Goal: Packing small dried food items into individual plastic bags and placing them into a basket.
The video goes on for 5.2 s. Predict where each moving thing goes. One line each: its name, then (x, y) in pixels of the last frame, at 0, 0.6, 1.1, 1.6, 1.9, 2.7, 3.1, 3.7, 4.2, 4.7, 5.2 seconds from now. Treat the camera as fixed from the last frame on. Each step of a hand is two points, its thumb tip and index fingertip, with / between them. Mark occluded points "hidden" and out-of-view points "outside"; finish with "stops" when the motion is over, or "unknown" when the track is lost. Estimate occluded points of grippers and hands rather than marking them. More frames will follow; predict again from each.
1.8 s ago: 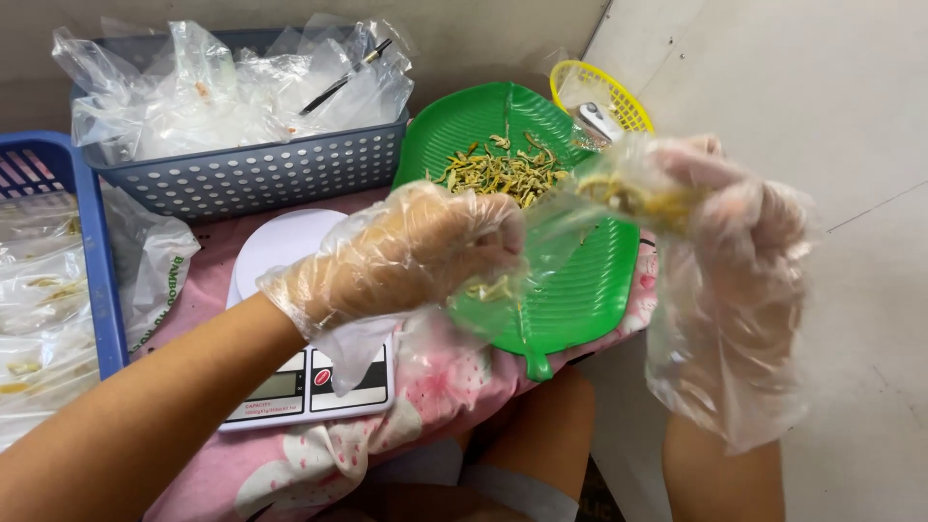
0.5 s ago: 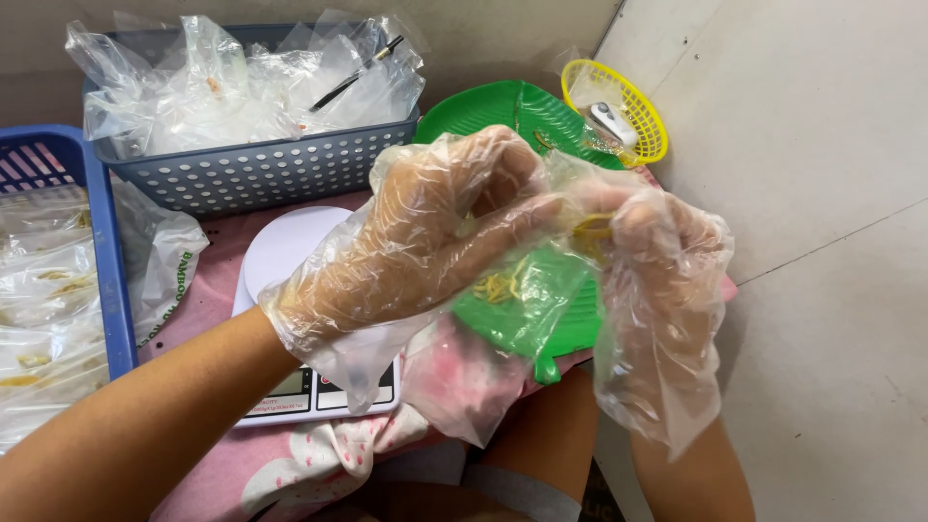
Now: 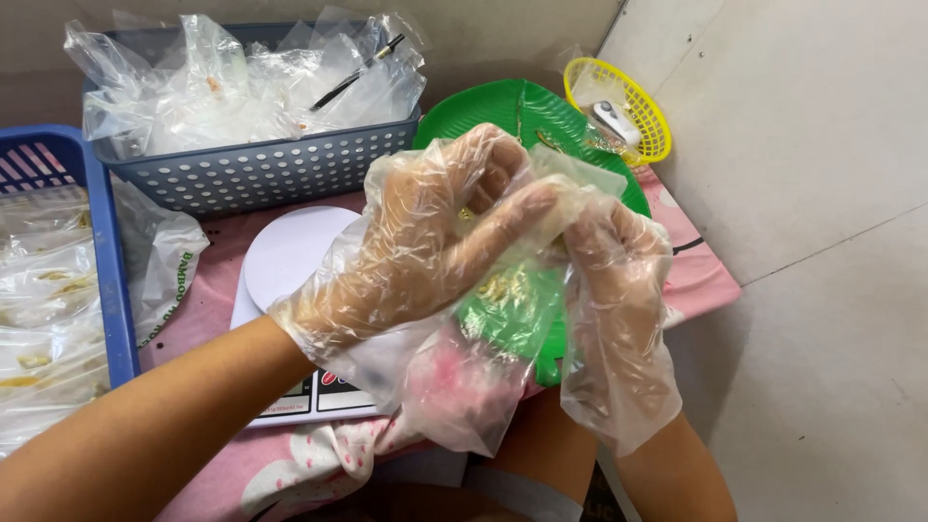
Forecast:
clear plastic bag of dried food: (536, 246) (530, 218) (579, 179) (568, 280) (546, 208) (540, 209) (552, 213) (564, 224) (537, 304) (567, 256) (540, 295)
left hand: (546, 201)/(522, 187) (525, 222)/(500, 215) (532, 201)/(509, 194) (553, 252)/(591, 241) (540, 241)/(580, 154) (517, 273)/(567, 174) (531, 268)/(573, 176) (495, 208)/(469, 172) (535, 253)/(561, 220) (484, 285)/(532, 182) (527, 238)/(542, 212)
right hand: (573, 220)/(563, 217) (563, 203)/(559, 218) (613, 173)/(626, 163) (553, 253)/(578, 251) (565, 266)/(568, 242) (568, 245)/(581, 225) (560, 254)/(583, 188) (592, 244)/(571, 234) (583, 285)/(560, 277) (569, 297)/(549, 281) (555, 322)/(530, 297)

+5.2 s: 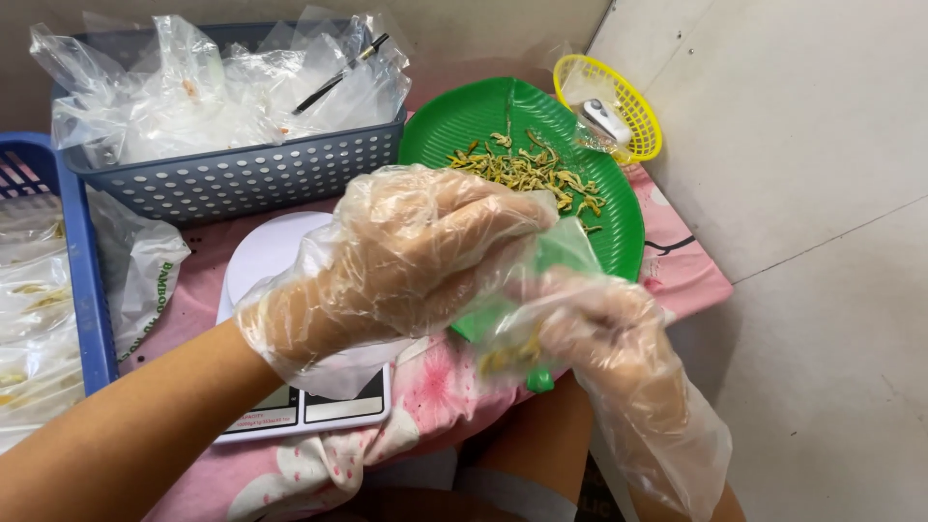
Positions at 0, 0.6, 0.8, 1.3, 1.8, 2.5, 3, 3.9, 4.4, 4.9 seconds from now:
clear plastic bag of dried food: (534, 304) (595, 261) (612, 241) (560, 249) (568, 285) (534, 275) (546, 254) (518, 251) (517, 282) (491, 350)
left hand: (520, 248)/(535, 222) (521, 306)/(498, 314) (538, 308)/(522, 292) (548, 290)/(581, 244) (525, 300)/(522, 292) (516, 294)/(531, 276) (503, 261)/(492, 255) (489, 252)/(478, 229) (465, 368)/(516, 357) (481, 303)/(529, 308)
right hand: (549, 331)/(523, 305) (663, 260)/(614, 232) (677, 234)/(636, 181) (685, 227)/(642, 180) (645, 290)/(625, 167) (539, 302)/(533, 241) (542, 274)/(545, 266) (524, 262)/(513, 248) (491, 283)/(564, 304) (476, 321)/(511, 317)

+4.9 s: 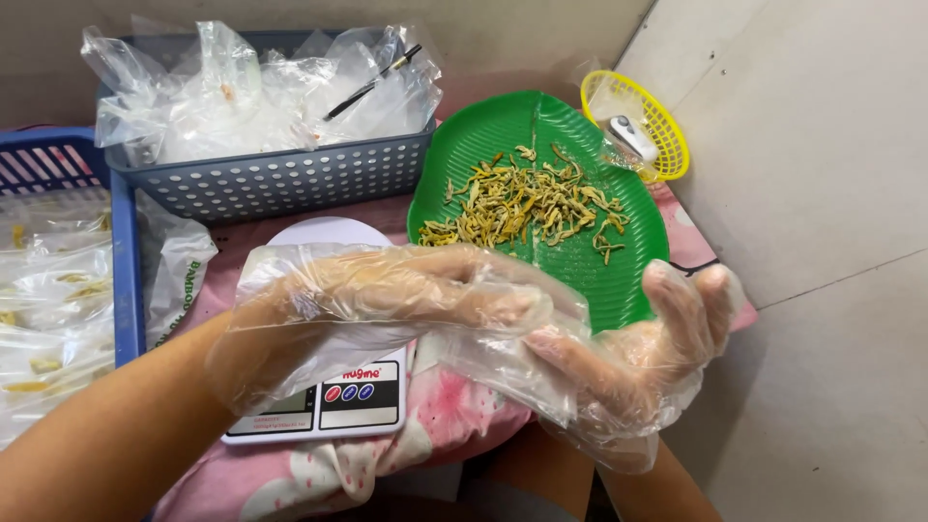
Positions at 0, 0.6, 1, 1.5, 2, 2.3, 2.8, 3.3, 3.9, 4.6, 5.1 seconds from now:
clear plastic bag of dried food: (515, 355) (533, 298) (546, 241) (533, 261) (531, 261) (536, 265) (540, 276) (513, 270) (511, 292) (530, 293) (531, 284)
left hand: (509, 308)/(552, 315) (528, 295)/(576, 209) (513, 284)/(581, 215) (510, 323)/(567, 256) (511, 324)/(573, 263) (513, 321)/(583, 255) (538, 250)/(538, 134) (510, 180)/(502, 191) (512, 230)/(505, 245) (487, 188)/(448, 203) (462, 181)/(443, 194)
right hand: (500, 326)/(537, 323) (518, 346)/(544, 321) (572, 296)/(573, 264) (547, 275)/(582, 274) (541, 278)/(608, 238) (549, 327)/(553, 273) (521, 324)/(523, 301) (511, 329)/(507, 304) (515, 348)/(516, 329) (544, 358)/(546, 323) (549, 350)/(555, 301)

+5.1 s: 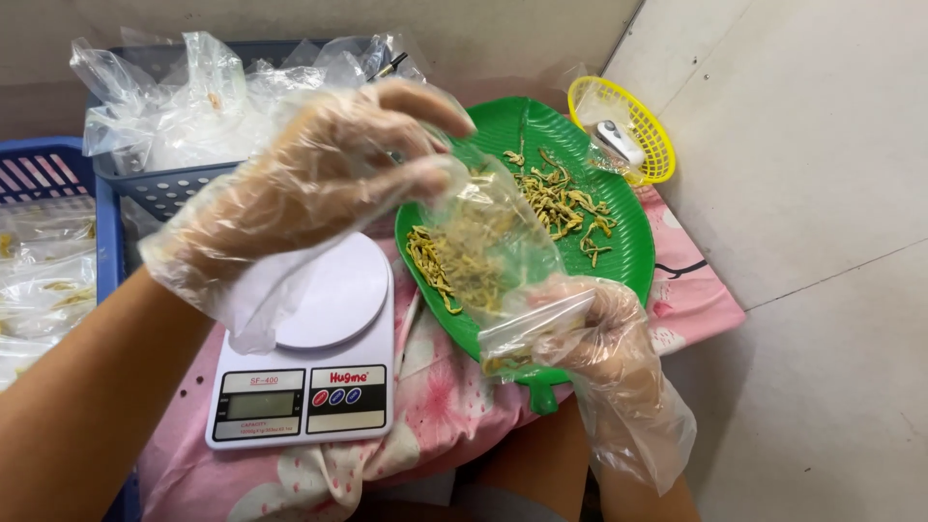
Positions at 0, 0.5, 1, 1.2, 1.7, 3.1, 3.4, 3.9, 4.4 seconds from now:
clear plastic bag of dried food: (519, 290) (537, 310) (568, 303) (592, 276) (524, 396) (609, 298) (580, 297) (571, 285) (542, 268)
left hand: (445, 191)/(428, 204) (477, 221)/(595, 217) (515, 329)/(582, 218) (512, 337)/(583, 186) (536, 296)/(568, 270) (505, 320)/(463, 310) (513, 299)/(539, 223) (541, 285)/(557, 257) (520, 256)/(535, 236)
right hand: (542, 355)/(546, 306) (551, 326)/(549, 301) (552, 326)/(544, 303) (545, 327)/(538, 309) (557, 353)/(542, 331) (634, 335)/(599, 285) (601, 340)/(584, 304) (575, 299)/(573, 263) (548, 285)/(543, 228)

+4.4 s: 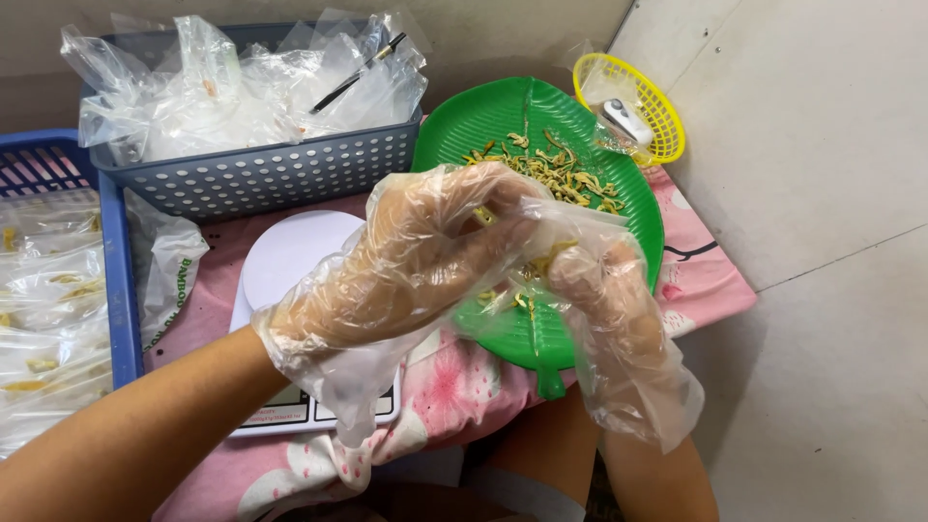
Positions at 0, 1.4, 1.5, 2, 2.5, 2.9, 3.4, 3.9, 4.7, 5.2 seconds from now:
clear plastic bag of dried food: (551, 249) (503, 307) (505, 307) (533, 260) (519, 242) (405, 266) (146, 448) (123, 485) stops
left hand: (529, 236)/(546, 215) (517, 263)/(551, 239) (509, 265)/(548, 241) (494, 249)/(536, 238) (482, 241)/(516, 186) (309, 292)/(324, 265) outside outside (7, 426)/outside (171, 222)/(128, 186)
right hand: (556, 267)/(551, 210) (506, 307)/(533, 318) (503, 304)/(539, 312) (537, 267)/(546, 251) (527, 264)/(527, 222) (408, 313)/(401, 260) (29, 513)/(5, 474) outside/(43, 505) outside (206, 217)/(219, 204)

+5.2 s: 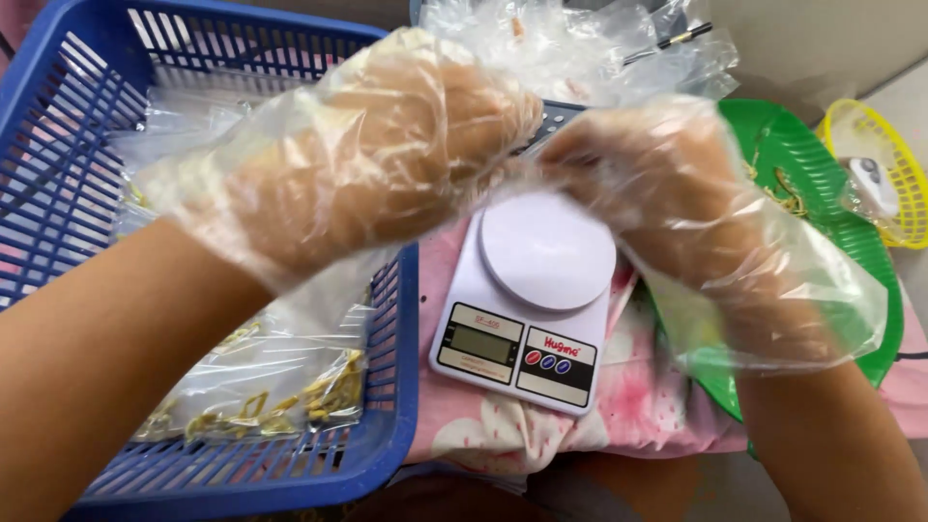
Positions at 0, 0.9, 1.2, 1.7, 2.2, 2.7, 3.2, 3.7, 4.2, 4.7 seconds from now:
empty clear plastic bag: hidden (681, 90) (684, 87) (808, 78) (870, 220) (801, 260) (761, 276) (783, 289) (768, 302) (801, 304)
left hand: (521, 171)/(513, 127) (630, 143)/(638, 99) (652, 126)/(631, 93) (654, 135)/(662, 89) (780, 147)/(792, 135) (775, 188)/(772, 181) (812, 193)/(792, 193) (813, 250)/(800, 252) (783, 271)/(798, 256) (785, 264)/(759, 272)
right hand: (536, 175)/(552, 166) (708, 95)/(709, 83) (706, 97)/(716, 76) (888, 80)/outside outside (886, 340)/(920, 337) (809, 327)/(847, 300) (769, 280)/(778, 282) (776, 293)/(776, 292) (821, 300)/(859, 274)

